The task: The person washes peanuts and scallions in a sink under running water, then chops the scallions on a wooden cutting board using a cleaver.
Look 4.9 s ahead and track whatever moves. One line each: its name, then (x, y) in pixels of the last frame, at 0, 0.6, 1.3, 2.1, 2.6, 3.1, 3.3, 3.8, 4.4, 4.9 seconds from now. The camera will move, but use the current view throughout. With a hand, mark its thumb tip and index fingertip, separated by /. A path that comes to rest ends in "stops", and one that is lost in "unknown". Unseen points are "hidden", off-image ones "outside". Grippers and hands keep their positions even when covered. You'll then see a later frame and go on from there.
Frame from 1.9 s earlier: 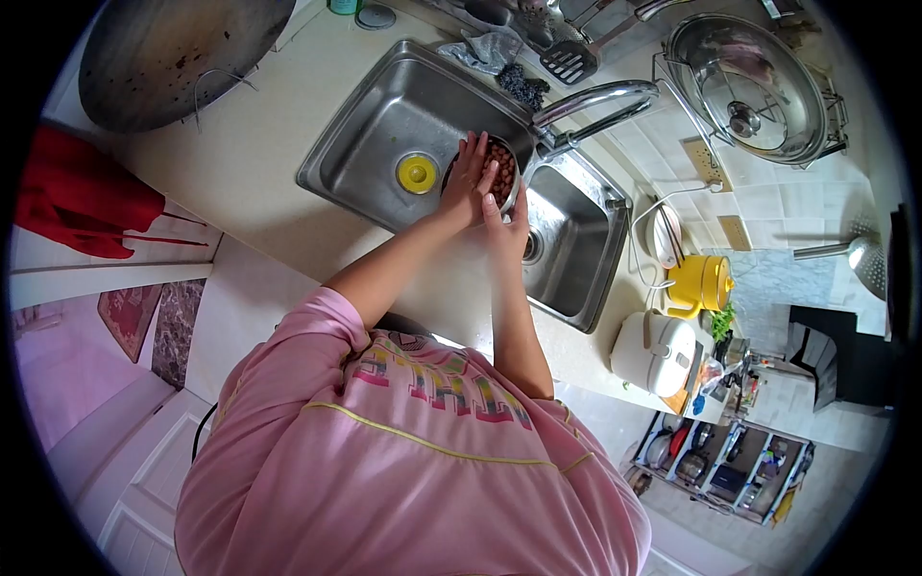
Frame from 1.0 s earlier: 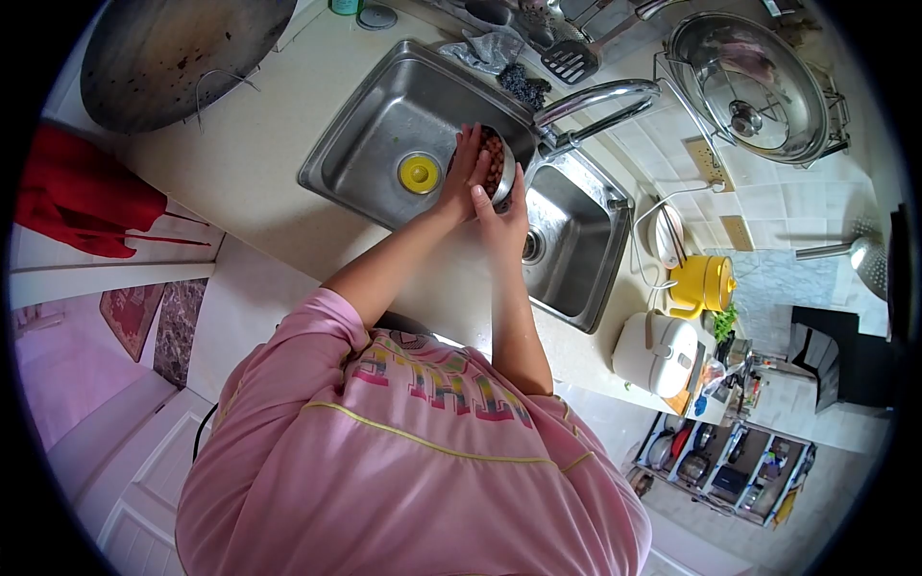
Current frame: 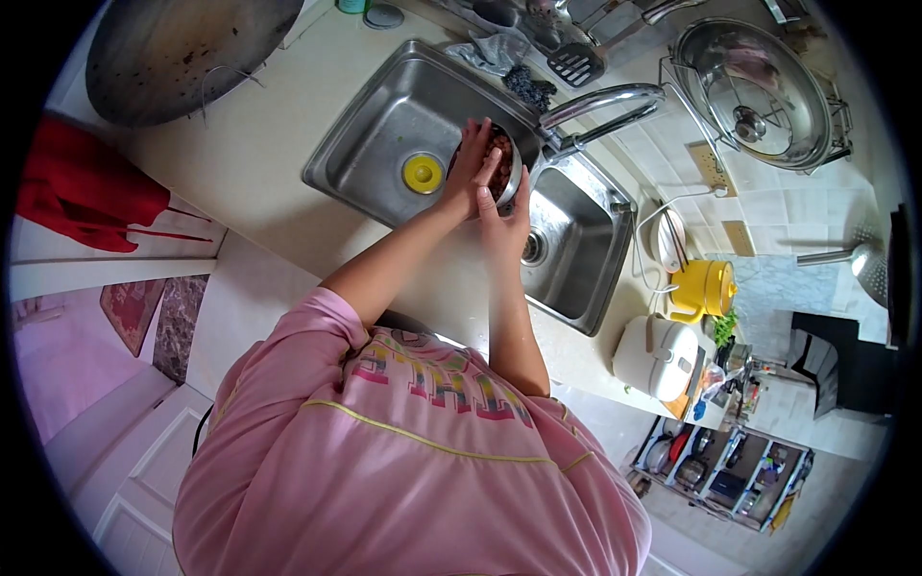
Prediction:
steel bowl of peanuts: (493, 164) (492, 166) (476, 183) (369, 156) (344, 170) (345, 169) (335, 169) (325, 175) (331, 172) (364, 168)
wire strainer with wooden handle: hidden hidden (577, 34) (582, 40) (591, 84) (506, 43) outside (505, 51) (500, 91) (499, 197)
right hand: (482, 188)/(522, 168) (477, 194)/(523, 172) (498, 200)/(478, 187) outside (630, 13)/(633, 18) outside outside outside (611, 129)/(592, 122) (486, 311)/(516, 276)

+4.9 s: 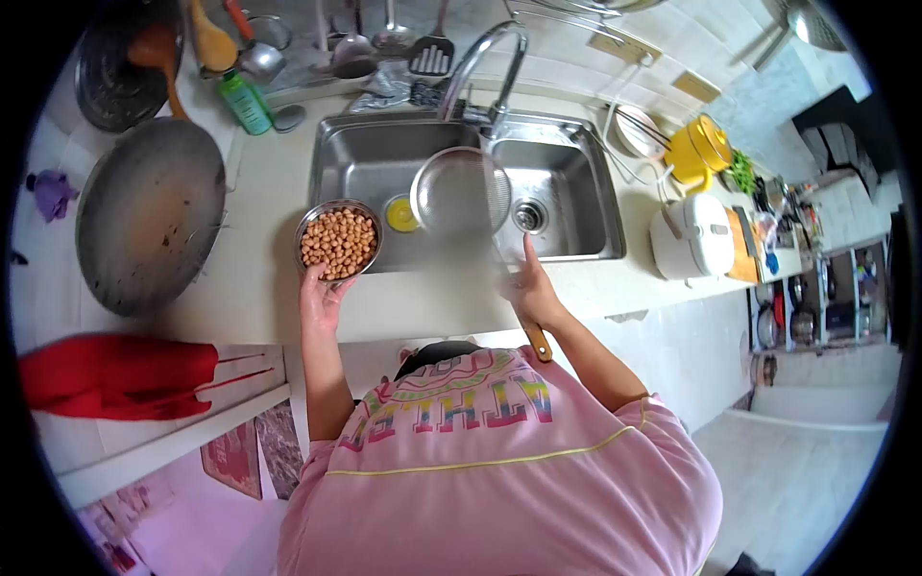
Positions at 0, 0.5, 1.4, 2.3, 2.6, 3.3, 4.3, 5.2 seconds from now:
steel bowl of peanuts: (340, 240) (394, 231) (409, 176) (412, 188) (417, 207) (431, 216) (479, 164) (456, 173)
wire strainer with wooden handle: (461, 194) (428, 211) (416, 179) (418, 195) (424, 211) (429, 218) (468, 170) (454, 174)
left hand: (323, 263)/(324, 250) (360, 227)/(377, 225) (386, 196)/(400, 179) (403, 169)/(374, 173) (442, 190)/(411, 180) (447, 195)/(431, 192) (401, 147)/(389, 152) (423, 161)/(409, 167)
right hand: (500, 290)/(510, 247) (489, 286)/(489, 258) (491, 254)/(482, 219) (459, 260)/(448, 244) (462, 268)/(457, 257) (466, 279)/(473, 287) (506, 218)/(499, 213) (486, 238)/(474, 226)

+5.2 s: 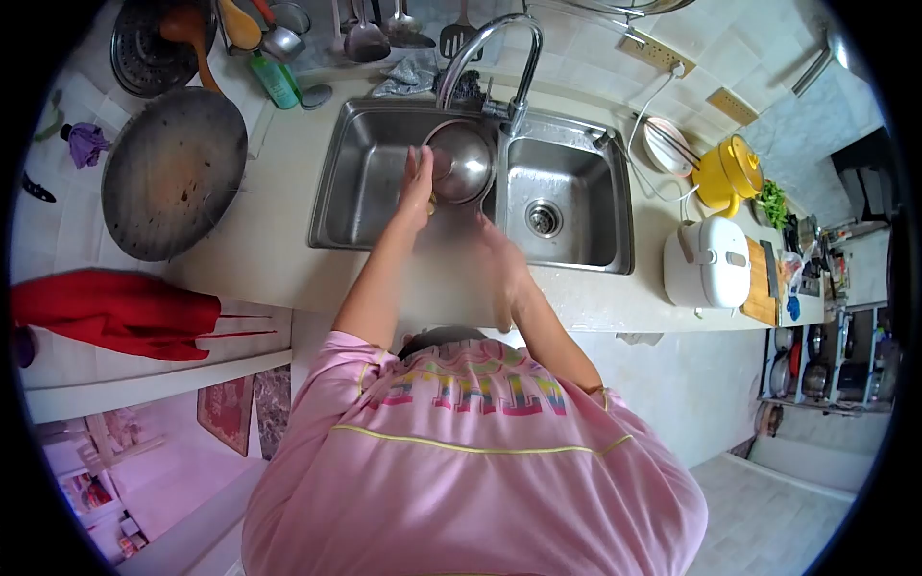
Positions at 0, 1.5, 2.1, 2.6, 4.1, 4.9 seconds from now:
steel bowl of peanuts: (457, 163) (419, 162) (403, 172) (400, 178) (278, 218) (285, 212)
wire strainer with wooden handle: (461, 164) (415, 169) (388, 172) (506, 89) (379, 67) (409, 62)
left hand: (421, 147)/(414, 152) (391, 178)/(419, 157) (375, 188)/(399, 167) (366, 182)/(398, 156) (261, 231)/(277, 201) (265, 225)/(288, 193)
right hand: (479, 231)/(470, 217) (461, 257)/(451, 222) (450, 258)/(445, 227) (507, 231)/(542, 185) outside outside

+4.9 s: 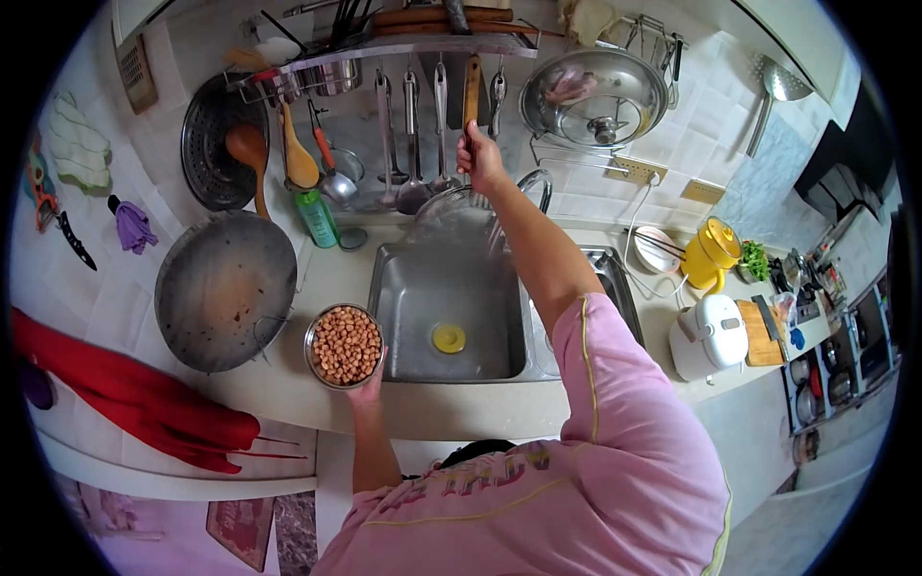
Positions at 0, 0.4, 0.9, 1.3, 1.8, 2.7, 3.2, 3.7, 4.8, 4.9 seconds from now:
steel bowl of peanuts: (346, 346) (343, 353) (348, 350) (336, 357) (340, 350) (347, 356) (345, 357) (446, 356) (776, 438) (782, 425)
wire strainer with wooden handle: (458, 219) (496, 195) (428, 229) (441, 235) (420, 220) (510, 181) (467, 201) (490, 194) hidden hidden
left hand: (327, 356)/(347, 329) (323, 365)/(342, 335) (329, 359)/(348, 331) (318, 367)/(337, 336) (323, 359)/(341, 329) (327, 367)/(348, 337) (324, 365)/(342, 336) (425, 351)/(451, 338) (767, 438)/(774, 423) (771, 429)/(784, 414)
right hand: (473, 121)/(464, 146) (478, 119)/(471, 140) (453, 110)/(444, 120) (451, 116)/(449, 121) (448, 126)/(444, 134) (480, 123)/(491, 123) (462, 149)/(471, 139) (489, 364)/(488, 337) (784, 453)/(779, 446) (793, 438)/(785, 433)

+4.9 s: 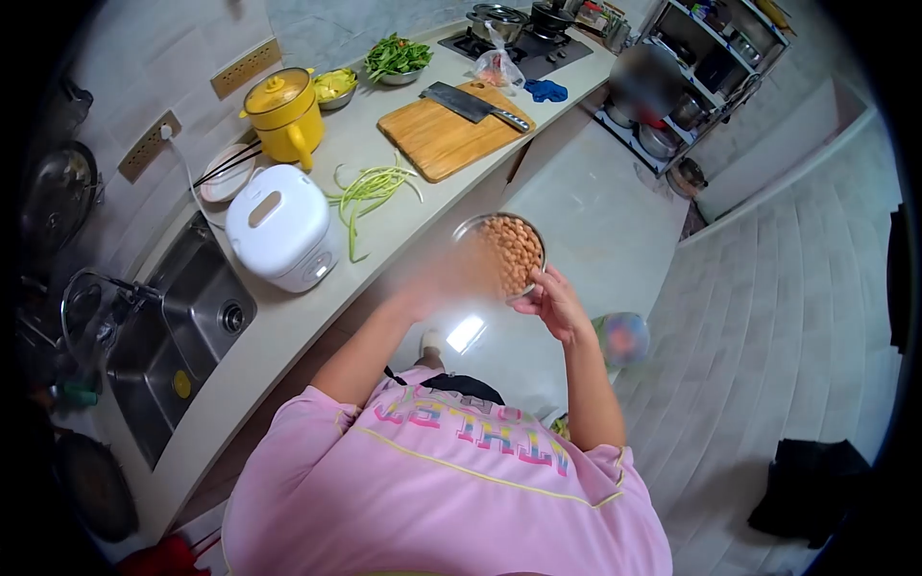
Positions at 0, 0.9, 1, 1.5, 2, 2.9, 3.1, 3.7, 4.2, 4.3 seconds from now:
steel bowl of peanuts: (498, 258) (356, 113) stops
bunch of scallions: (370, 192) (370, 192) (370, 192) (370, 192) (363, 205) (334, 161) (338, 172) (262, 318) (224, 402) (208, 393)
left hand: (464, 283)/(480, 244) (356, 130)/(342, 125) (357, 128)/(344, 124) (372, 162)/(357, 153) (375, 190)/(375, 160) (349, 125)/(343, 135) (338, 130)/(345, 140) (239, 317)/(255, 312) (198, 400)/(208, 400) (186, 392)/(194, 390)
right hand: (536, 271)/(527, 259) (562, 164)/(553, 167) (558, 148)/(549, 151) (520, 118)/(517, 109) (498, 120)/(490, 104) (487, 106)/(485, 93) (405, 155)/(399, 152) (383, 177)/(382, 177) (269, 283)/(253, 267) (194, 337)/(182, 326)

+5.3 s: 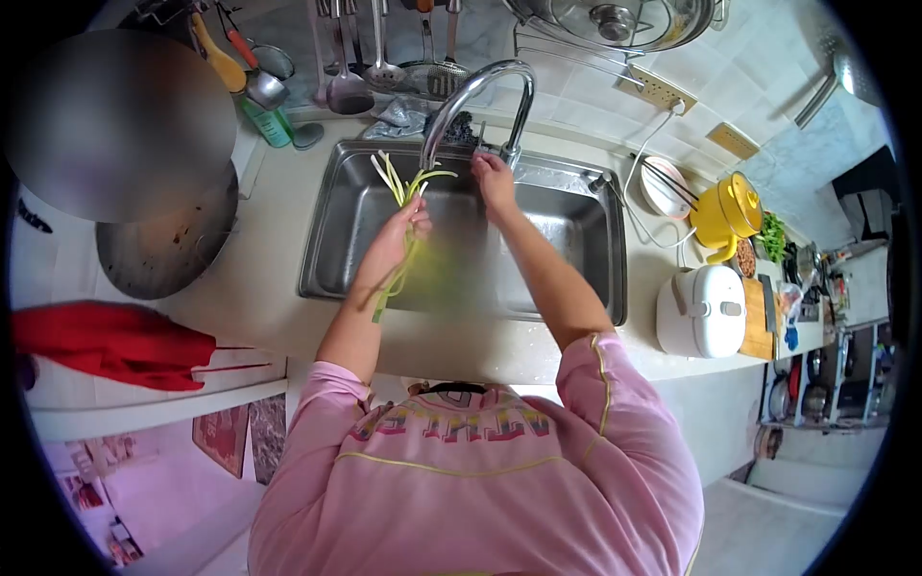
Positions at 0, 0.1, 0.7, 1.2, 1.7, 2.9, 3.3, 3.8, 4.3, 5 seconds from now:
bunch of scallions: (411, 220) (405, 215) (404, 216) (413, 232) (403, 239) (425, 219) (418, 219) (416, 209) (391, 207) (419, 216)
left hand: (416, 195)/(421, 206) (413, 191)/(418, 201) (414, 199)/(416, 205) (421, 222)/(420, 227) (411, 227)/(415, 236) (432, 224)/(429, 226) (424, 227)/(421, 233) (405, 180)/(414, 187) (363, 173)/(375, 180) (412, 187)/(420, 198)
right hand: (475, 159)/(471, 155) (475, 147)/(484, 138) (462, 151)/(465, 148) (413, 194)/(410, 205) (435, 172)/(416, 175) (422, 185)/(417, 193) (439, 150)/(433, 165) (411, 210)/(426, 186) (415, 230)/(418, 235) (440, 218)/(442, 186)

